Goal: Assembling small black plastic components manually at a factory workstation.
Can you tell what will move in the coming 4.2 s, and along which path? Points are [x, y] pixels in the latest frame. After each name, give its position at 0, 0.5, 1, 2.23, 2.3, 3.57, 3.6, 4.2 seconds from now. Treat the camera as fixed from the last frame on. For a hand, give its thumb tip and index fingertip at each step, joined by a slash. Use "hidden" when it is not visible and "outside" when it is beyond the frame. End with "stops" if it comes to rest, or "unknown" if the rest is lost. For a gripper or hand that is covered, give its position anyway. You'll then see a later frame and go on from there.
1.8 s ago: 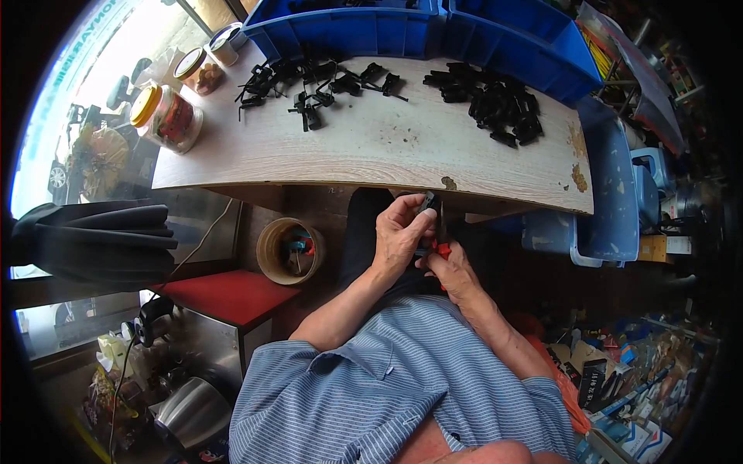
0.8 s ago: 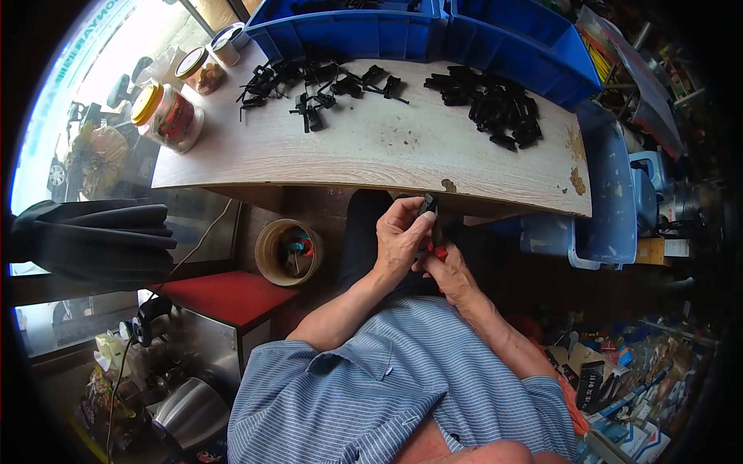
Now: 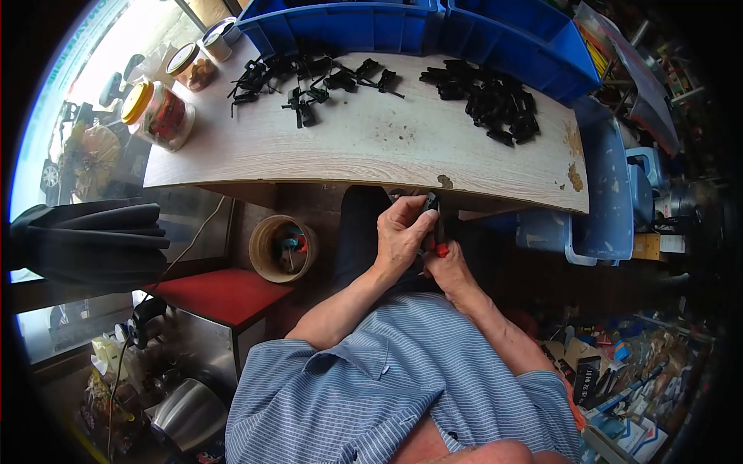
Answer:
red-handled pliers: [440, 241] [435, 243] [440, 243] [444, 238] [438, 238] [443, 237] [442, 236] [461, 226]
small black plastic part: [431, 202] [426, 201] [430, 203] [313, 226] [289, 235] hidden hidden hidden
small black plastic part: [387, 81] [387, 81] [387, 81] [387, 81] [387, 81] [397, 88] [397, 86] [427, 207]
left hand: [433, 213]/[430, 200] [431, 213]/[428, 202] [435, 212]/[429, 201] [319, 232]/[321, 228] [293, 244]/[299, 242] [405, 110]/[403, 100] [405, 109]/[403, 99] [422, 202]/[427, 204]
right hand: [426, 251]/[422, 249] [421, 252]/[416, 249] [423, 251]/[419, 250] [430, 253]/[425, 244] [428, 252]/[422, 244] [432, 247]/[433, 242] [431, 246]/[433, 241] [444, 226]/[437, 225]

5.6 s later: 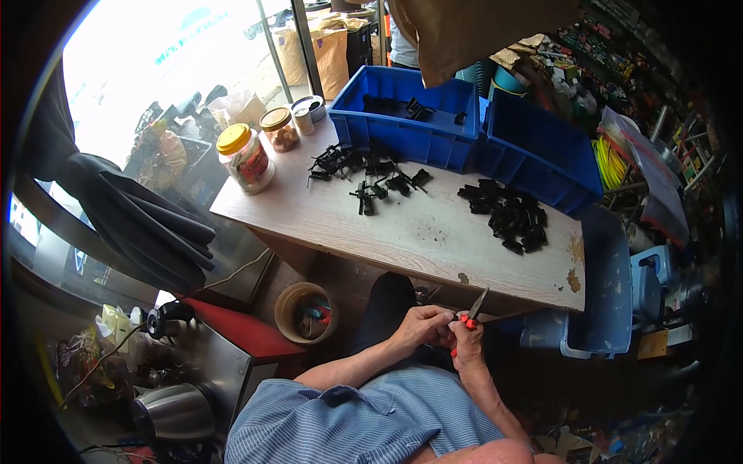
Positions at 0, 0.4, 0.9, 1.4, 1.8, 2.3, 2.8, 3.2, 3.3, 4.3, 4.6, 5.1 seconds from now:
red-handled pliers: [469, 319] [468, 318] [469, 319] [469, 317] [471, 316] [471, 317] [471, 316] [469, 318] [467, 320] [451, 322] stops
small black plastic part: [448, 316] [446, 317] [448, 318] [444, 320] [445, 317] [442, 324] [444, 318] [444, 292] [445, 291] [458, 284] stops
left hand: [448, 312]/[454, 317] [450, 312]/[450, 317] [447, 312]/[448, 318] [445, 312]/[448, 317] [443, 311]/[446, 315] [440, 337]/[450, 313] [447, 327]/[445, 315] [445, 300]/[441, 293] [446, 298]/[442, 291] [455, 292]/[451, 287] stops
right hand: [452, 322]/[455, 322] [451, 321]/[454, 325] [451, 318]/[455, 325] [451, 315]/[456, 324] [453, 314]/[456, 319] [455, 313]/[456, 316] [456, 314]/[455, 314] [454, 320]/[451, 320] [452, 319]/[449, 320] [436, 326]/[436, 314] [438, 327]/[434, 324] [440, 328]/[436, 331]

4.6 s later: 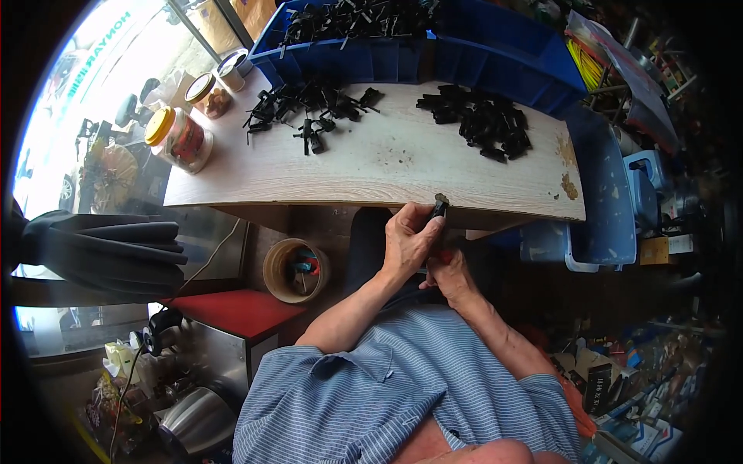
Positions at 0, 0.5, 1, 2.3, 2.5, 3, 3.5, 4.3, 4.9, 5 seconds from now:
red-handled pliers: [443, 252] [443, 250] [443, 251] [460, 243] [461, 244] [459, 243] [456, 246] [460, 247] [461, 243] [460, 241]
small black plastic part: [439, 210] [439, 208] [441, 211] [464, 164] [469, 141] hidden hidden hidden hidden hidden
black plastic part with stem: hidden hidden hidden [386, 121] [386, 121] [370, 126] [355, 130] [349, 132] stops
left hand: [440, 218]/[435, 214] [442, 217]/[435, 212] [441, 217]/[435, 213] [465, 174]/[454, 170] [476, 144]/[467, 129] [411, 108]/[419, 90] [401, 119]/[403, 96] [421, 114]/[431, 97] [386, 104]/[387, 90] [390, 105]/[388, 91]
right hand: [427, 258]/[423, 255] [430, 258]/[426, 262] [429, 259]/[425, 244] [445, 248]/[442, 247] [446, 248]/[442, 248] [448, 248]/[444, 246] [443, 249]/[439, 248] [446, 250]/[443, 252] [447, 246]/[443, 247] [447, 243]/[443, 245]

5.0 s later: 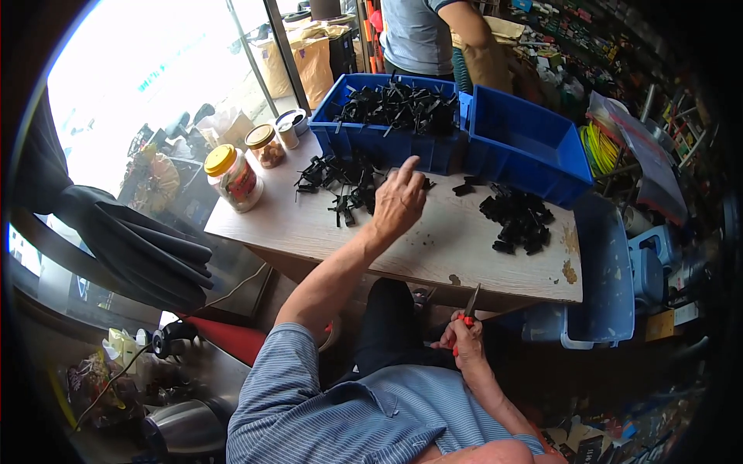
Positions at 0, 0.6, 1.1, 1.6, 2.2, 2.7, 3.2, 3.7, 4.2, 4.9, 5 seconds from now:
red-handled pliers: [467, 318] [482, 313] [475, 313] [469, 315] [466, 319] [475, 312] [472, 312] [465, 309] [452, 321] stops
small black plastic part: hidden [464, 313] [451, 312] [452, 317] [451, 315] [451, 313] [450, 319] [436, 290] [450, 287] stops
left hand: [423, 193]/[423, 180] [456, 328]/[462, 303] [445, 308]/[451, 306] [448, 310]/[454, 318] [448, 313]/[454, 319] [441, 318]/[451, 311] [444, 330]/[446, 313] [430, 301]/[430, 292] [443, 292]/[443, 288] [448, 294]/[445, 287] [449, 295]/[446, 287]
right hand: [455, 319]/[451, 320] [468, 313]/[468, 309] [460, 319]/[462, 312] [455, 320]/[457, 316] [450, 319]/[454, 322] [458, 312]/[461, 313] [457, 310]/[457, 311] [453, 310]/[451, 312] [436, 326]/[432, 321] [433, 321]/[434, 309] [435, 320]/[435, 309]

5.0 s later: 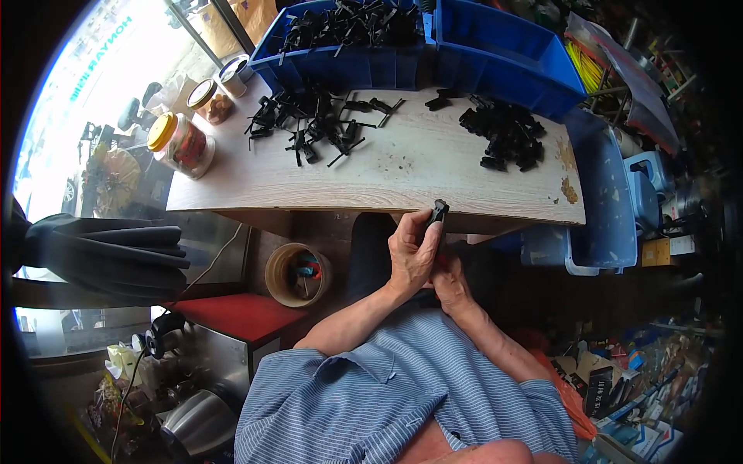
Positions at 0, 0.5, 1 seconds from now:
red-handled pliers: [439, 255] [442, 273] [461, 247]
small black plastic part: [439, 212] [460, 202] [457, 138]
left hand: [437, 223]/[432, 215] [459, 210]/[450, 199] [410, 122]/[404, 107]
right hand: [425, 253]/[424, 240] [437, 244]/[430, 240] [449, 250]/[446, 254]

